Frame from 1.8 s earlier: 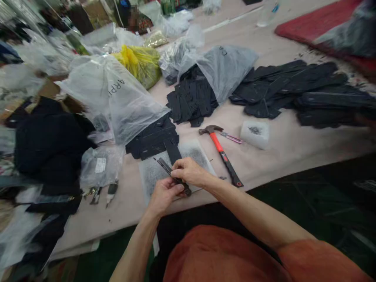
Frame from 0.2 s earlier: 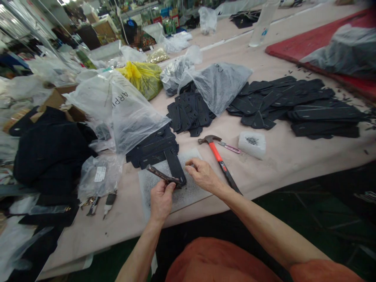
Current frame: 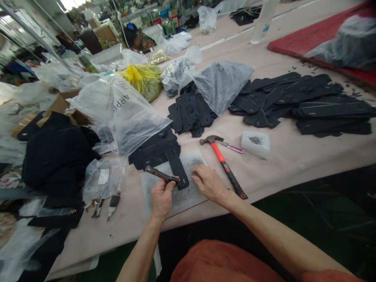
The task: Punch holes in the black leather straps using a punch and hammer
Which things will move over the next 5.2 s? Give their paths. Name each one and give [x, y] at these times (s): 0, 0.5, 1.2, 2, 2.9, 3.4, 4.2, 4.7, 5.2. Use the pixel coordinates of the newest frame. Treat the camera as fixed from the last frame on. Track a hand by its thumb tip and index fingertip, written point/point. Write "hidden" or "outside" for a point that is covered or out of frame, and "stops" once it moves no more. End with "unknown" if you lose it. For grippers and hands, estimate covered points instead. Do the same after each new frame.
metal hole punch: [162, 175] [166, 177] [171, 180] [164, 172] [165, 173] [167, 173] hidden hidden [169, 171]
right hand: [193, 176]/[191, 174] [189, 182]/[185, 178] [190, 184]/[187, 179] [182, 178]/[180, 169] [179, 179]/[178, 171] [180, 178]/[179, 169] [160, 172]/[160, 172] [157, 174]/[157, 176] [202, 159]/[202, 154]

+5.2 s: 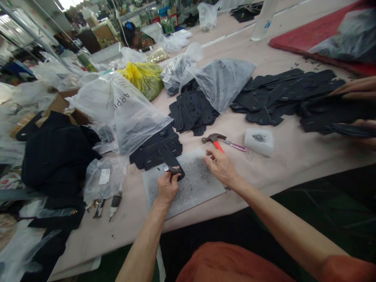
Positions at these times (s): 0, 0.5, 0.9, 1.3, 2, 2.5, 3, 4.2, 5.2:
metal hole punch: [172, 170] [170, 170] [163, 171] [165, 172] [168, 172] [173, 169] [174, 166] [177, 165] [174, 167]
claw hammer with orange and black handle: [221, 151] [221, 151] [221, 151] [221, 151] [221, 151] [221, 151] [225, 161] [222, 166] [211, 163]
right hand: [205, 157]/[205, 152] [188, 183]/[185, 174] [187, 181]/[183, 175] [189, 180]/[185, 175] [190, 181]/[184, 175] [203, 175]/[198, 168] [222, 166]/[221, 161] [218, 172]/[229, 180] [208, 166]/[216, 171]

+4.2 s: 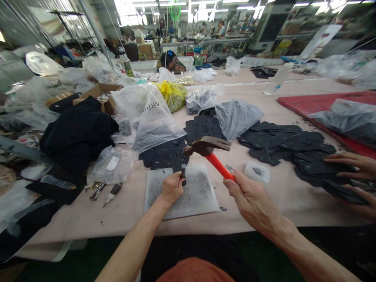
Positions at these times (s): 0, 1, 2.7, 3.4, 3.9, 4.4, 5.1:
metal hole punch: [183, 172] [179, 173] [181, 174] [178, 172] [161, 167] [161, 171] [158, 170]
claw hammer with orange and black handle: [229, 179] [218, 176] [225, 179] [233, 199] stops
black leather strap: [177, 164] [177, 164] [177, 164] [177, 164] [178, 168] [178, 169] [198, 136]
left hand: [181, 179]/[183, 175] [180, 177]/[181, 177] [180, 179]/[182, 177] [180, 177]/[181, 177] [168, 172]/[168, 172] [169, 175]/[171, 174] [164, 174]/[167, 174]
right hand: [227, 181]/[232, 191] [216, 177]/[221, 183] [220, 177]/[228, 184] [206, 181]/[200, 175] [188, 181]/[183, 174] [187, 173]/[185, 166] [200, 139]/[201, 135]

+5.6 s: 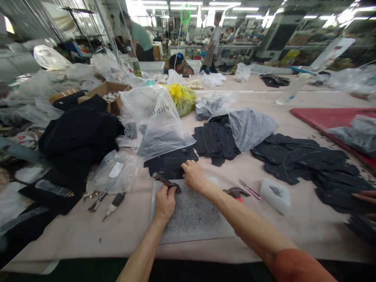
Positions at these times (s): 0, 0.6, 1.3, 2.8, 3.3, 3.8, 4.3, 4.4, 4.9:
metal hole punch: [166, 182] [165, 181] [166, 182] [185, 179] [188, 179] [190, 176] [190, 175] [190, 180] [188, 177]
claw hammer with orange and black handle: [240, 201] [240, 201] [240, 201] [240, 201] [253, 224] [309, 179] [246, 179] [240, 189] [254, 189]
black leather strap: [174, 167] [181, 161] [192, 210] stops
left hand: [173, 188]/[175, 186] [173, 187]/[174, 187] [175, 187]/[177, 186] [190, 184]/[192, 183] stops
right hand: [184, 174]/[183, 171] [195, 166]/[194, 166] [198, 214]/[195, 201] [197, 217]/[195, 202] [247, 222]/[249, 222] [289, 184]/[276, 189] [240, 182]/[243, 191] [235, 184]/[242, 193] [249, 187]/[250, 198]

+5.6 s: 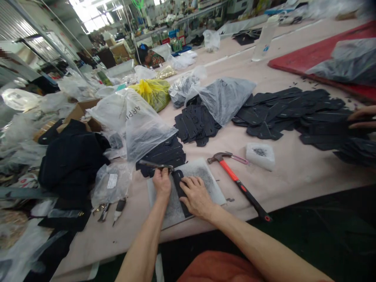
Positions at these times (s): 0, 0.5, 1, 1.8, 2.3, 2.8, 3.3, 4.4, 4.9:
metal hole punch: [156, 165] [162, 178] [165, 179] [169, 178] [168, 177] [168, 177] [162, 174] [169, 177] [166, 173]
left hand: [165, 169]/[167, 168] [170, 183]/[173, 180] [170, 184]/[174, 181] [171, 184]/[174, 182] [171, 184]/[174, 181] [171, 183]/[174, 181] [170, 177]/[172, 175] [176, 176]/[178, 174] [174, 174]/[176, 172]
right hand: [180, 199]/[178, 185] [185, 191]/[181, 182] [181, 176]/[178, 176] [188, 180]/[186, 179] [181, 178]/[180, 181] [186, 189]/[182, 180] [182, 208]/[180, 187] stops

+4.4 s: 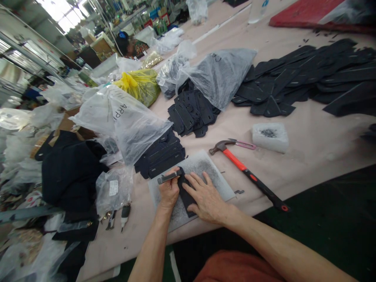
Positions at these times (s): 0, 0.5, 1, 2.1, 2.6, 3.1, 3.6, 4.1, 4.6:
metal hole punch: [168, 177] [164, 173] [172, 169] [176, 169] [174, 168] [171, 170] [157, 181] [159, 186] [164, 180]
claw hammer with orange and black handle: [245, 171] [245, 171] [241, 169] [206, 167] [228, 164] [238, 170] stops
black leather strap: [186, 193] [186, 193] [186, 193] [186, 193] [186, 193] [186, 193] [186, 187] [180, 174] [175, 169]
left hand: [176, 175]/[178, 172] [173, 172]/[176, 169] [175, 173]/[177, 170] [176, 174]/[177, 171] [175, 174]/[177, 172] [174, 174]/[177, 170] [164, 182]/[168, 179] [167, 188]/[171, 183] [172, 183]/[176, 179]
right hand: [188, 206]/[182, 185] [188, 206]/[182, 185] [232, 172]/[232, 164] [194, 177]/[203, 179] [222, 163]/[227, 170] [188, 190]/[186, 183] [186, 189]/[182, 183] [186, 194]/[178, 177] [189, 186]/[184, 178]

